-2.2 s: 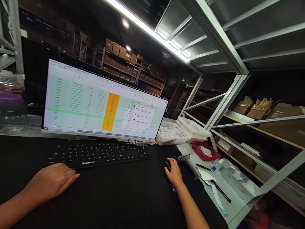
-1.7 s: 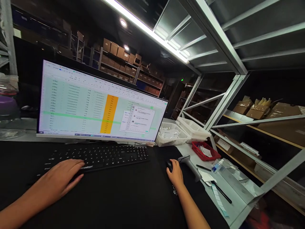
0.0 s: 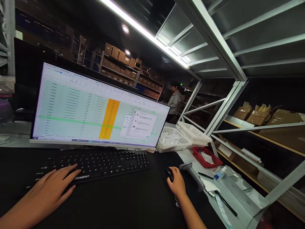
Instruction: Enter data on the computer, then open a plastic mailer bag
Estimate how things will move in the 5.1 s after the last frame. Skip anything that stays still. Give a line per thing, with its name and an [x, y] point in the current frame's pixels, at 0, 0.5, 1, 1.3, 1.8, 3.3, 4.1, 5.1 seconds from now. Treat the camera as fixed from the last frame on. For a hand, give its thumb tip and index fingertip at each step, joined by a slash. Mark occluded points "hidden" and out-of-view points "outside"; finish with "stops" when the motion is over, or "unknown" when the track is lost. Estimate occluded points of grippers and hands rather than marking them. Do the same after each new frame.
left hand: [70, 183]/[80, 171] [72, 185]/[80, 171] [72, 185]/[80, 171] [71, 185]/[79, 172] [68, 186]/[80, 173] [66, 187]/[76, 174] [64, 184]/[75, 173] [66, 187]/[77, 173]

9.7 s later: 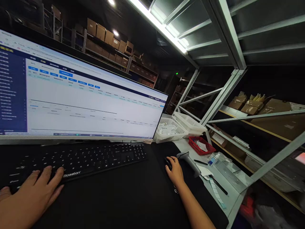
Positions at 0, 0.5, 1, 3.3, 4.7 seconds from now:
right hand: [168, 166]/[166, 157] [168, 166]/[166, 158] [168, 168]/[166, 159] [167, 166]/[166, 158] [109, 164]/[99, 157]

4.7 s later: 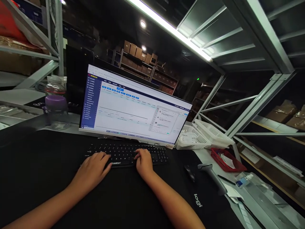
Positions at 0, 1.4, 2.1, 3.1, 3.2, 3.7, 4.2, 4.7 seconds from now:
left hand: [110, 162]/[110, 158] [104, 163]/[101, 161] [106, 162]/[105, 153] [107, 164]/[106, 157] [107, 163]/[105, 157] [91, 161]/[100, 158] [95, 160]/[101, 154] [98, 163]/[101, 160]
right hand: [140, 160]/[133, 153] [123, 163]/[121, 158] [123, 163]/[120, 160] [124, 160]/[126, 152] [127, 158]/[130, 151] [126, 161]/[126, 154] stops

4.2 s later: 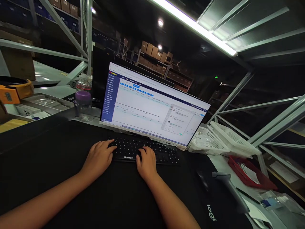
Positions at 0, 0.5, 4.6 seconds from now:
right hand: [138, 156]/[138, 149] [136, 156]/[138, 149] [148, 149]/[150, 145]

